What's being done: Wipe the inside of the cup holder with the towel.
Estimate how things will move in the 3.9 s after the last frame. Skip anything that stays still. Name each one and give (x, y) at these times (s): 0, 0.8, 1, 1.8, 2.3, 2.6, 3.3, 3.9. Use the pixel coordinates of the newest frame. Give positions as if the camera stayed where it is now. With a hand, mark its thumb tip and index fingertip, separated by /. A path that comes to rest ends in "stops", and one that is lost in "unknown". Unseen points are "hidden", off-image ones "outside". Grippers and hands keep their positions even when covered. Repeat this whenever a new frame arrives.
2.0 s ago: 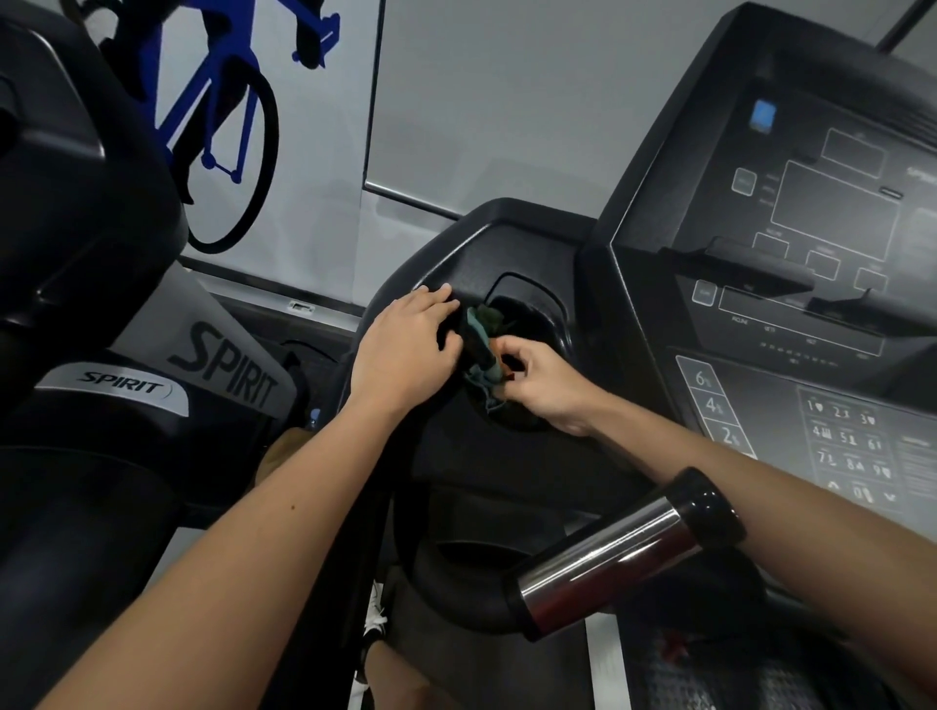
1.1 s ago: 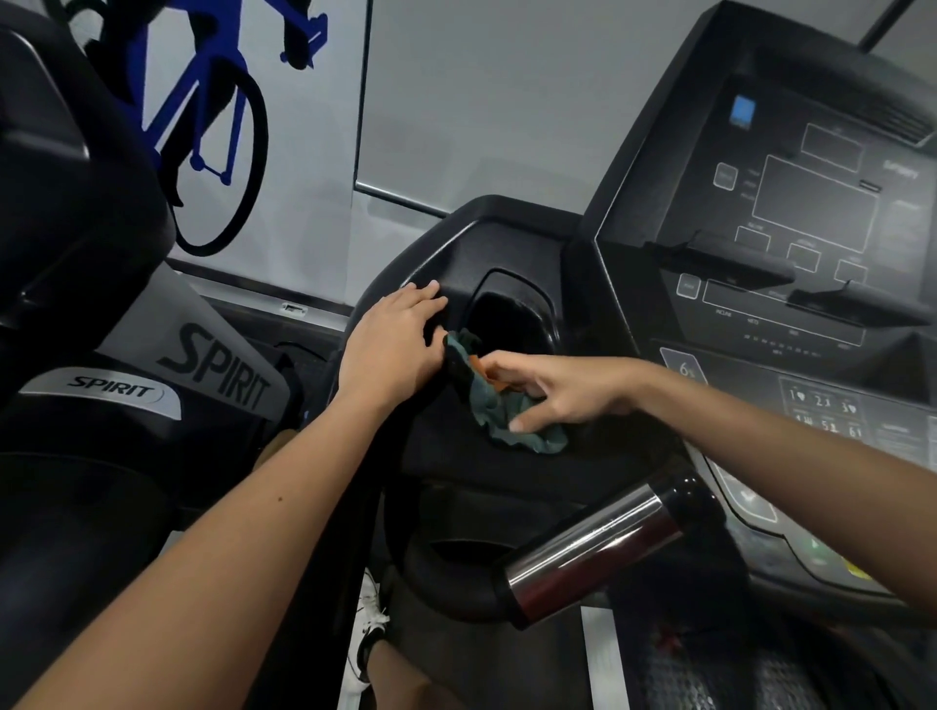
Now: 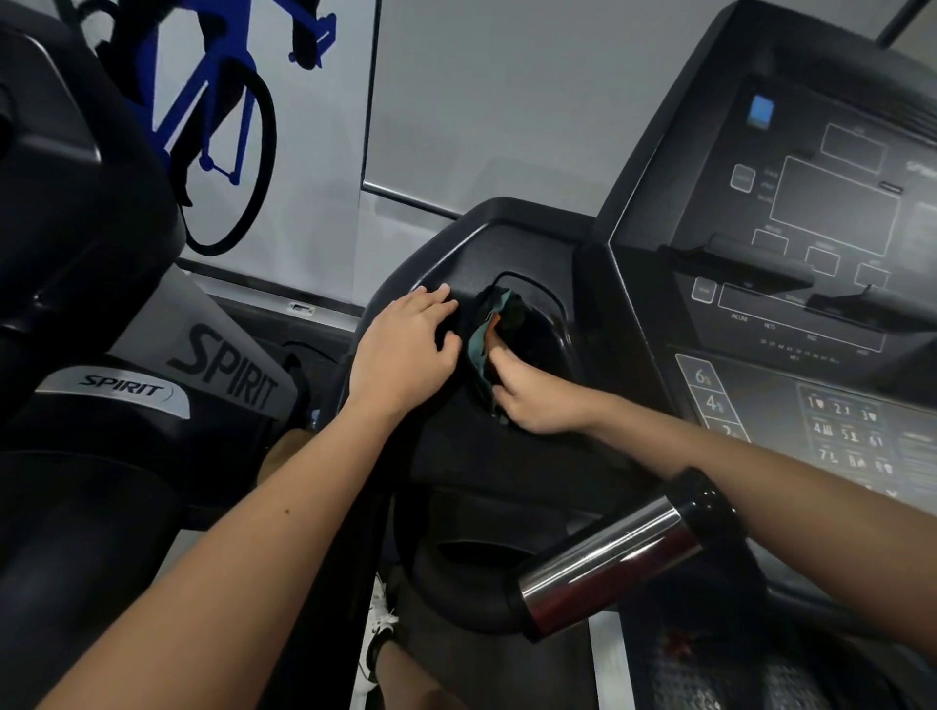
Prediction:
green and orange towel: (492, 337) (513, 340) (505, 351) (502, 360) (486, 393) (496, 374) (479, 306) (538, 338)
left hand: (452, 324)/(454, 288) (449, 325)/(454, 290) (449, 325)/(454, 290) (449, 325)/(453, 290) (449, 324)/(454, 290) (450, 323)/(454, 289) (423, 301)/(434, 308) (431, 321)/(441, 295)
right hand: (488, 390)/(480, 320) (529, 348)/(531, 348) (509, 383)/(522, 365) (506, 388)/(498, 394) (521, 397)/(497, 420) (494, 411)/(498, 402) (447, 341)/(457, 300) (560, 359)/(562, 364)

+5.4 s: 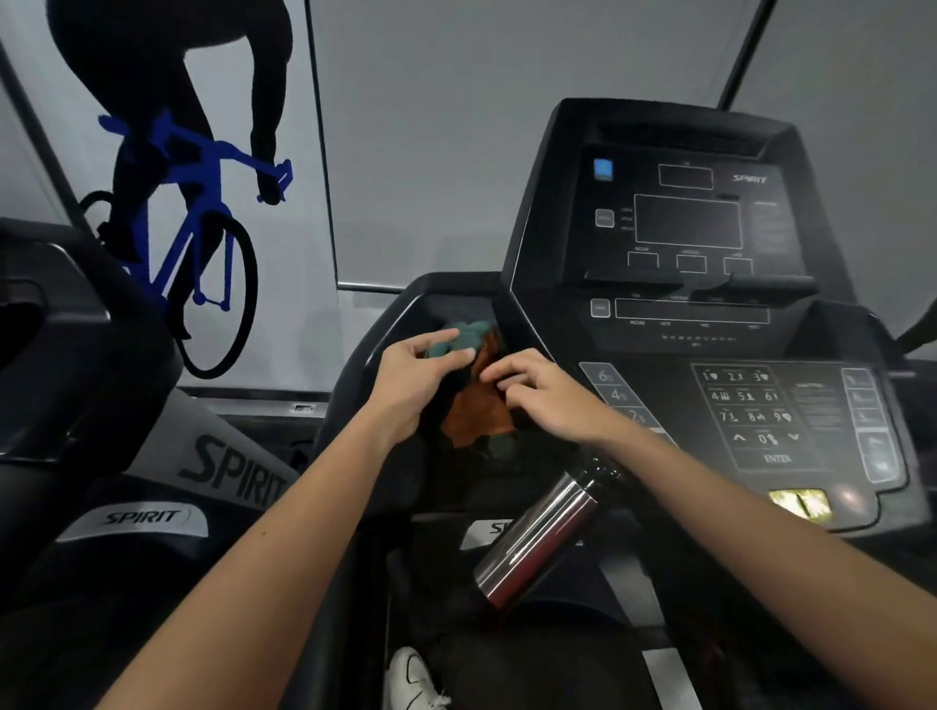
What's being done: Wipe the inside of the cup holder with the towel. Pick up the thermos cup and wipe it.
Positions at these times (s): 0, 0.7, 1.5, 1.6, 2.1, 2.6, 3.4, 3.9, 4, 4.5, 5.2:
green and orange towel: (474, 395) (610, 298) outside outside outside outside outside outside outside outside outside
left hand: (474, 349)/(465, 332) (620, 243)/(639, 213) (912, 314)/(913, 278) (935, 333)/(932, 295) outside outside outside outside outside outside outside
right hand: (505, 392)/(479, 382) (636, 290)/(640, 246) outside outside outside outside outside outside outside outside outside

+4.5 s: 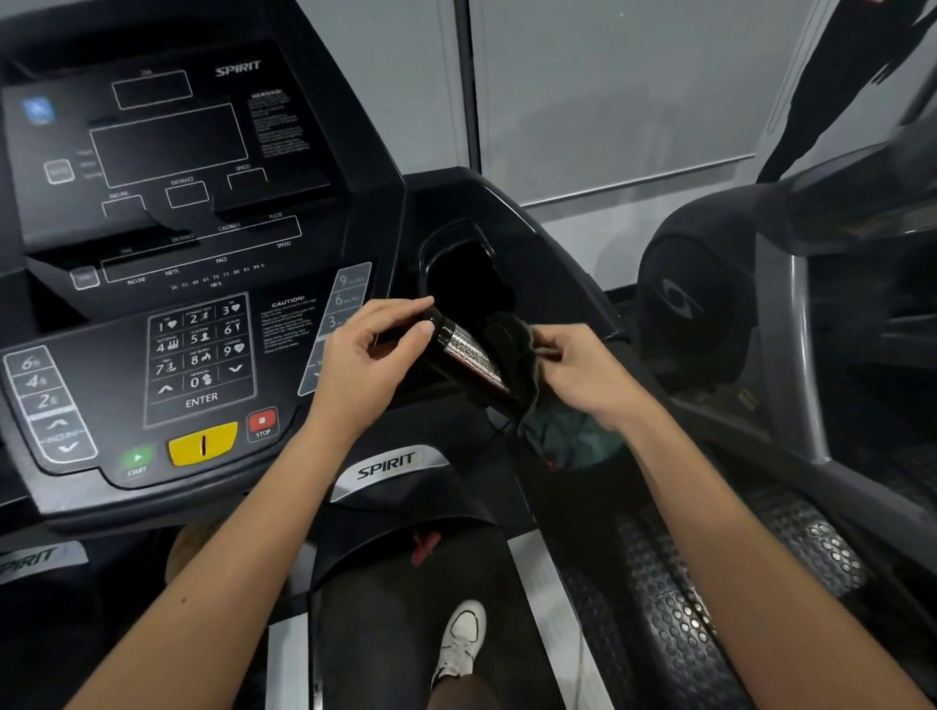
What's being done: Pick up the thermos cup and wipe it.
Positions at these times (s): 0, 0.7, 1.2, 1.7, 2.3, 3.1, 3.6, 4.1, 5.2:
green and orange towel: (549, 407) (543, 379) (536, 376) (541, 378) (549, 414) (520, 418) (528, 382) (535, 405) (546, 388)
right hand: (514, 361)/(492, 351) (509, 361)/(491, 351) (498, 353)/(487, 349) (497, 352)/(478, 345) (550, 408)/(533, 373) (518, 396)/(515, 364) (520, 406)/(503, 401) (544, 421)/(530, 401) (505, 366)/(483, 344)

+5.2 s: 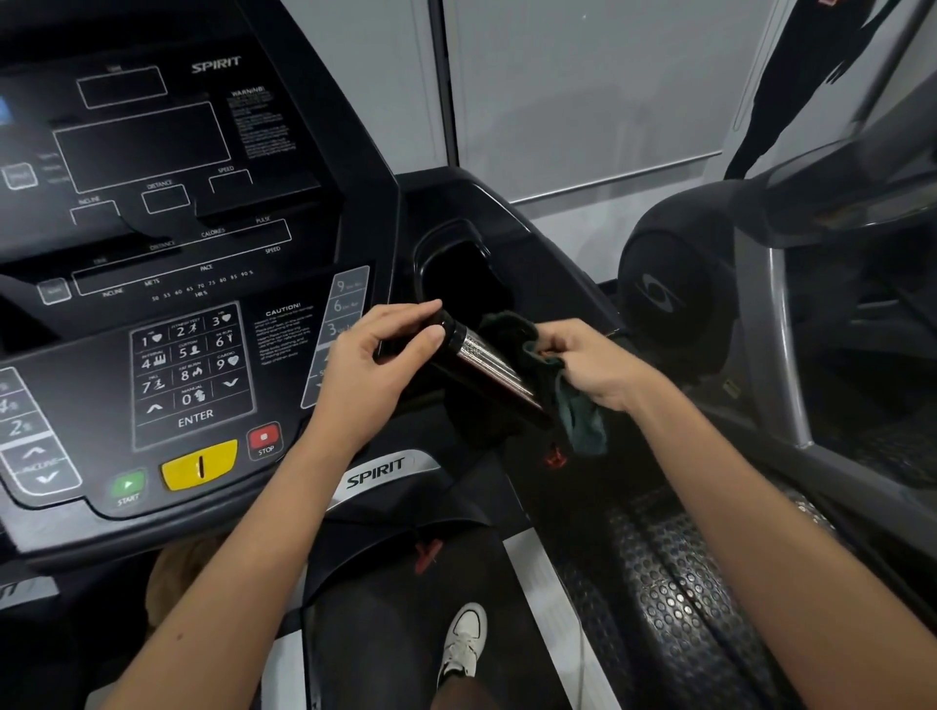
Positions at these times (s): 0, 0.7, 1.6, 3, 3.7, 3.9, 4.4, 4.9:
green and orange towel: (556, 388) (570, 417) (462, 361) (506, 365) (499, 394) (533, 381) (515, 369) (538, 419)
left hand: (439, 331)/(445, 299) (438, 329)/(444, 300) (431, 330)/(443, 303) (439, 331)/(448, 299) (438, 329)/(447, 299) (439, 329)/(448, 302) (437, 329)/(448, 302) (444, 344)/(410, 303)
right hand: (513, 368)/(490, 346) (573, 392)/(546, 378) (501, 348)/(459, 330) (522, 385)/(496, 368) (525, 364)/(489, 329) (509, 353)/(476, 344) (481, 328)/(451, 312) (532, 372)/(519, 351)

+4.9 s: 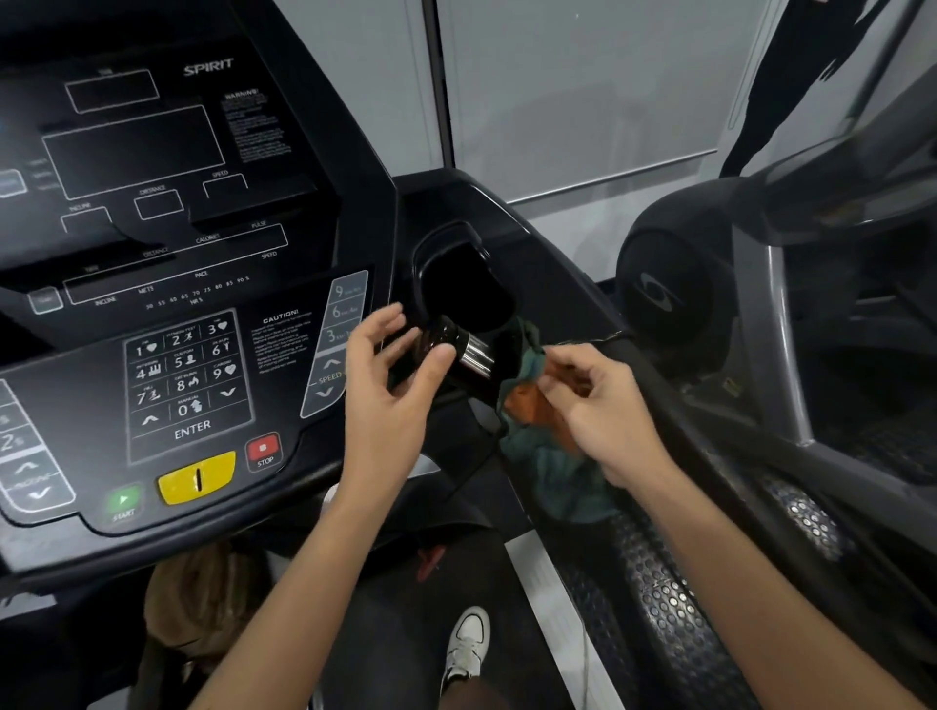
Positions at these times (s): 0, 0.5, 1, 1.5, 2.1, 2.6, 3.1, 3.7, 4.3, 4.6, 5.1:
green and orange towel: (542, 425) (513, 414) (462, 379) (420, 355) (446, 360) (441, 359) (426, 361) (412, 357) (421, 362) (408, 372) (434, 357)
left hand: (446, 351)/(410, 309) (470, 413)/(451, 382) (446, 299)/(443, 269) (415, 330)/(424, 317) (443, 345)/(436, 317) (437, 315)/(456, 305) (452, 330)/(454, 309) (432, 317)/(446, 308) (431, 324)/(436, 309) (411, 322)/(427, 321) (423, 365)/(418, 335)
right hand: (535, 377)/(521, 356) (540, 364)/(549, 353) (539, 405)/(555, 385) (525, 440)/(538, 385) (526, 437)/(537, 382) (524, 438)/(533, 384) (527, 444)/(535, 394) stops

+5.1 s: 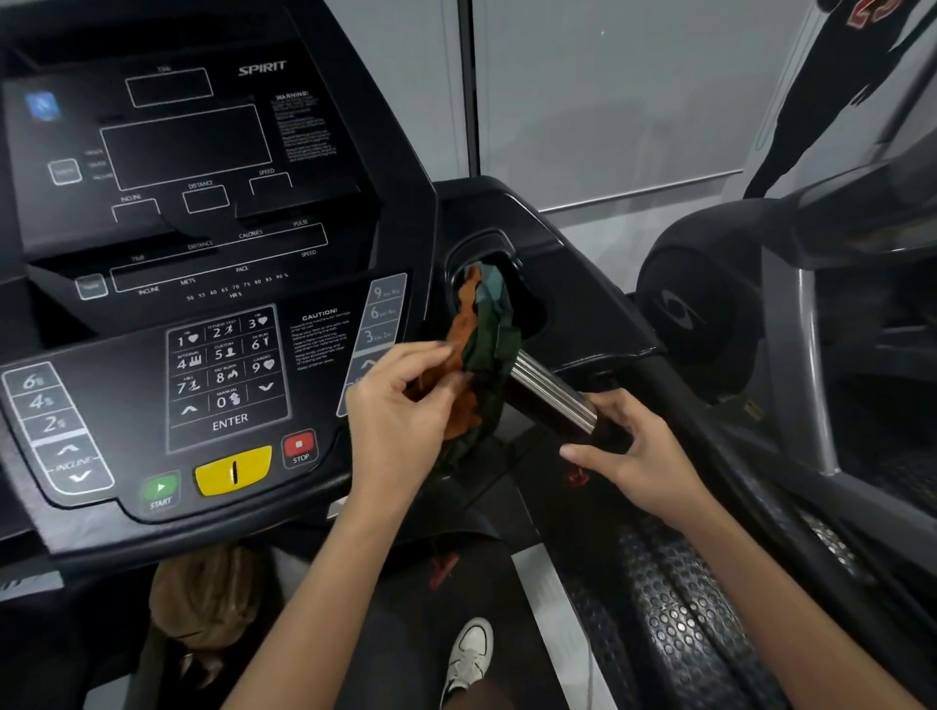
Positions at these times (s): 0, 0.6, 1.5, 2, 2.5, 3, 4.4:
green and orange towel: (476, 363) (469, 371) (474, 370) (442, 387) (440, 385) (473, 368) (480, 363)
left hand: (464, 370)/(461, 340) (460, 376)/(461, 357) (495, 327)/(507, 319) (471, 344)/(474, 339) (454, 339)/(465, 340) (515, 326)/(515, 328) (497, 368)/(483, 317)

